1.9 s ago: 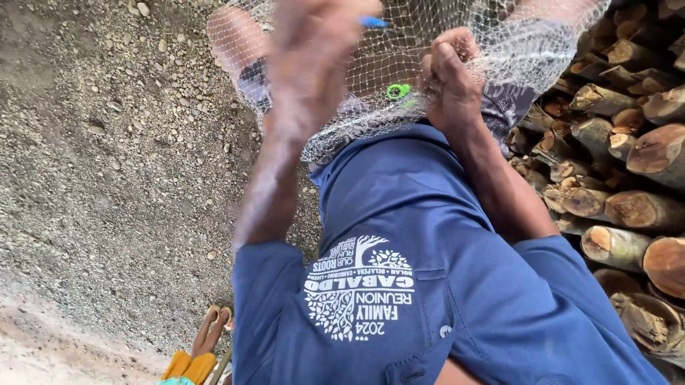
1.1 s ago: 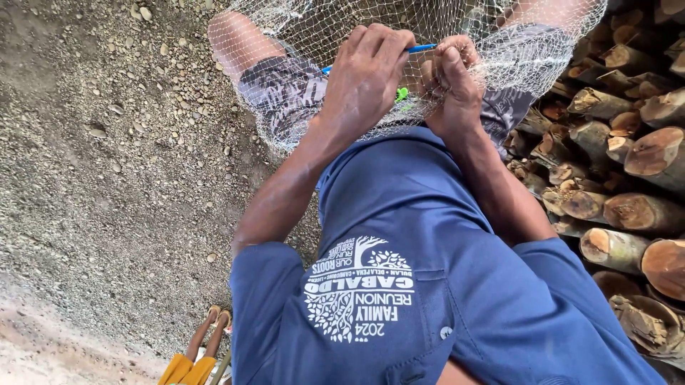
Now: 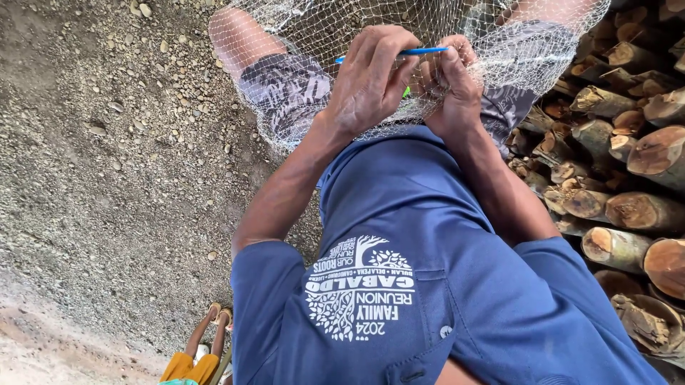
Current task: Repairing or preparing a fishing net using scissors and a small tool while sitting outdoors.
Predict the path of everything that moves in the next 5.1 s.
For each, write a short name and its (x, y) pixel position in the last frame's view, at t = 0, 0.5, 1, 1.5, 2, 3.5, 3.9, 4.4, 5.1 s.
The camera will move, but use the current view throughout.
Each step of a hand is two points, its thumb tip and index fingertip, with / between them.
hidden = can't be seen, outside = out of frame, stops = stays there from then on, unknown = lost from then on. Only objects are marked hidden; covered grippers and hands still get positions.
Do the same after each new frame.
white fishing net: (423, 48) (424, 50) (404, 54) (410, 57) (407, 59) (403, 55) stops
blue netting needle with twine: (394, 53) (395, 52) (436, 83) (405, 121) (402, 119) (411, 76) (415, 75) (413, 76) (416, 85)
left hand: (419, 59)/(416, 44) (421, 60)/(420, 38) (455, 109)/(468, 107) (405, 120)/(417, 110) (395, 106)/(411, 97) (399, 86)/(406, 64) (398, 87)/(405, 65) (401, 85)/(407, 67) (411, 93)/(414, 73)
right hand: (450, 53)/(445, 53) (447, 57)/(440, 55) (442, 64)/(448, 60) (445, 59)/(440, 56) (441, 64)/(433, 58) (445, 77)/(437, 72) (444, 74)/(439, 73) (440, 74)/(436, 72) (440, 73)/(439, 67)

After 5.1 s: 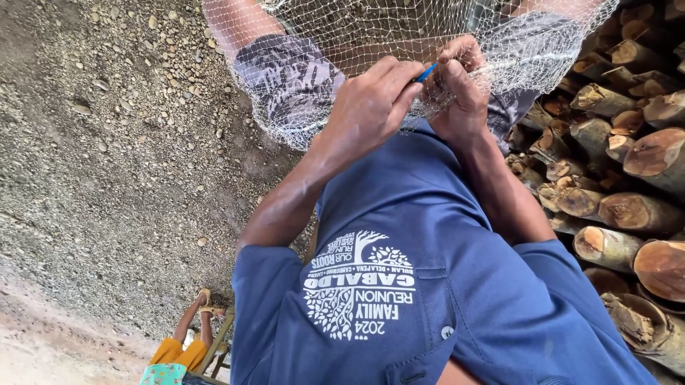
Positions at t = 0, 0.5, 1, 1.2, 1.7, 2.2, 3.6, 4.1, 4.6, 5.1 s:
blue netting needle with twine: (422, 77) (428, 72) (420, 100) (422, 100) (420, 102) (423, 99) (423, 86) (420, 90) (375, 27) (390, 73)
left hand: (417, 86)/(420, 65) (426, 84)/(430, 71) (432, 86)/(428, 51) (432, 91)/(422, 48) (433, 85)/(424, 58) (432, 90)/(422, 55) (429, 75)/(411, 40) (418, 59)/(419, 52) (331, 4)/outside (398, 84)/(383, 81)
right hand: (448, 66)/(447, 59) (446, 65)/(444, 58) (451, 64)/(449, 63) (450, 62)/(447, 62) (450, 63)/(446, 65) (445, 64)/(443, 65) (432, 86)/(433, 59) (428, 81)/(428, 63) (441, 74)/(434, 58) (431, 75)/(439, 55)

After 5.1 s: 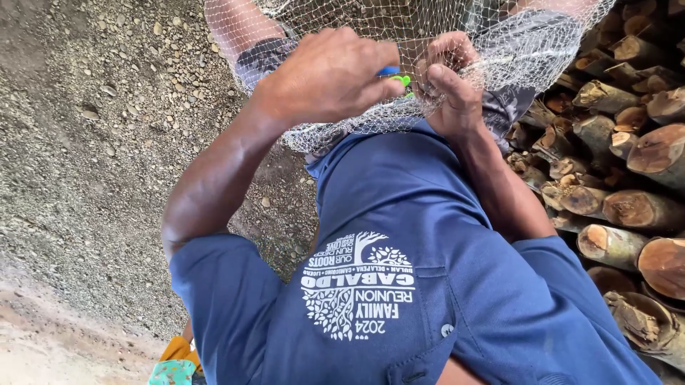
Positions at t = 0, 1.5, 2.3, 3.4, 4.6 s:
white fishing net: (412, 53) (424, 61) (419, 84) (416, 66) (398, 86)
blue netting needle with twine: (387, 72) hidden (410, 180) (486, 252) (486, 252)
green-handled scissors: (404, 83) (404, 83) (404, 83) hidden (418, 171)
left hand: (396, 84)/(381, 80) outside/(416, 26) (481, 271)/(510, 274) (412, 106)/(408, 118) (411, 175)/(404, 175)
right hand: (429, 74)/(437, 54) (421, 77)/(429, 75) (490, 72)/(479, 71) (472, 61)/(455, 56) (476, 59)/(459, 61)

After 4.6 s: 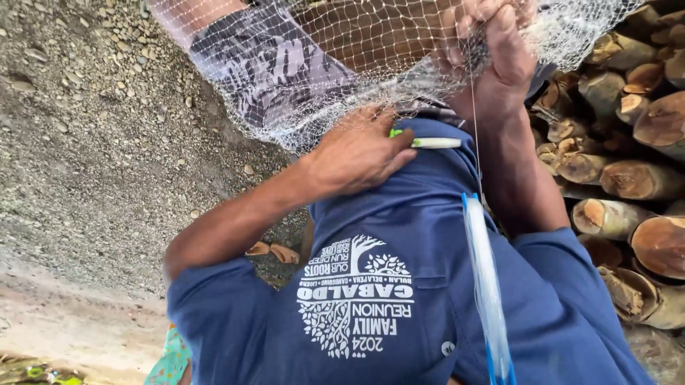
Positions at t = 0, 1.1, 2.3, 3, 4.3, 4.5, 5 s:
white fishing net: (396, 53) (401, 34) (412, 29) (414, 27) (395, 33) (397, 29) (398, 24)
green-handled scissors: (417, 141) (392, 71) (403, 62) (403, 65) (378, 96) (374, 78) (380, 63)
left hand: (410, 151)/(402, 145) (378, 71)/(391, 42) (384, 54)/(403, 25) (383, 58)/(402, 30) (376, 119)/(389, 74) (374, 81)/(376, 43) (383, 62)/(382, 31)
right hand: (504, 17)/(480, 19) (479, 37)/(468, 31) (469, 50)/(463, 37) (468, 47)/(456, 34) (451, 38)/(442, 37) (450, 45)/(440, 44) (453, 50)/(440, 45)

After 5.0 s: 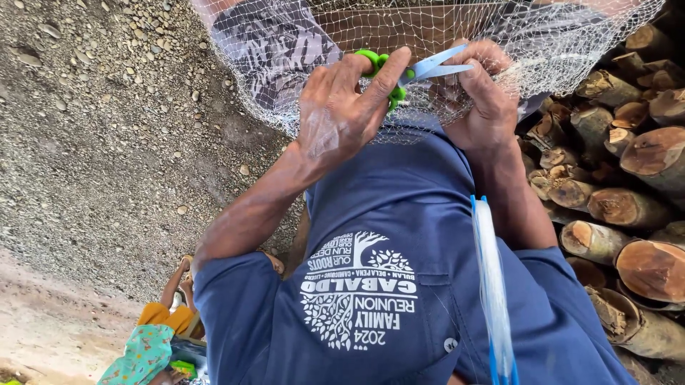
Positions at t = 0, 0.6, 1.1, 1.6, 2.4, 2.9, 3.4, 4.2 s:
white fishing net: (423, 45) (423, 45) (421, 45) (425, 45) (425, 44) (425, 46) (427, 58) (402, 24)
green-handled scissors: (407, 75) (406, 73) (408, 70) (407, 72) (406, 75) (409, 75) (369, 59) (410, 107)
left hand: (398, 81)/(405, 51) (398, 79)/(405, 47) (398, 78)/(405, 46) (394, 82)/(402, 51) (398, 83)/(403, 54) (400, 82)/(406, 53) (381, 77)/(370, 37) (401, 119)/(420, 85)
right hand: (469, 72)/(458, 67) (470, 69)/(457, 63) (465, 66)/(458, 61) (463, 74)/(459, 62) (453, 81)/(451, 64) (454, 80)/(455, 62) (465, 68)/(460, 57) (518, 28)/(513, 32)

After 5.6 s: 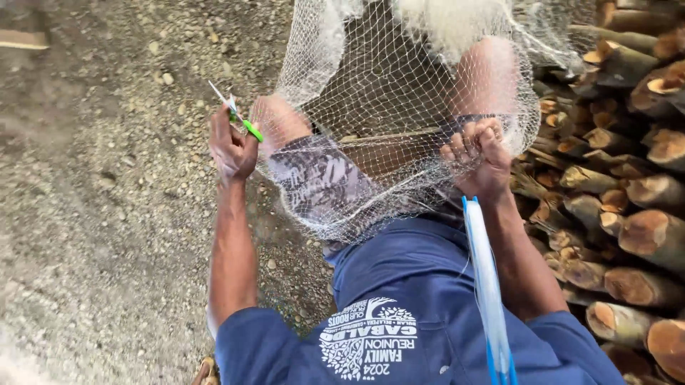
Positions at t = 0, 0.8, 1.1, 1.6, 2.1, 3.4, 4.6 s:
white fishing net: (401, 118) (414, 132) (448, 142) (425, 161) (420, 167) (409, 162) (420, 165)
green-handled scissors: (236, 112) (258, 177) (354, 214) (368, 203) (351, 192) (341, 188) (343, 170)
left hand: (253, 123)/(229, 96) (278, 180)/(257, 160) (366, 214)/(356, 185) (381, 204)/(369, 173) (361, 192)/(348, 166) (351, 184)/(335, 161) (352, 170)/(340, 146)
right hand: (489, 128)/(484, 131) (558, 104)/(555, 110) (628, 93)/(623, 96) (558, 101)/(549, 97) (542, 125)/(530, 121) (448, 169)/(416, 178) (483, 147)/(473, 147)

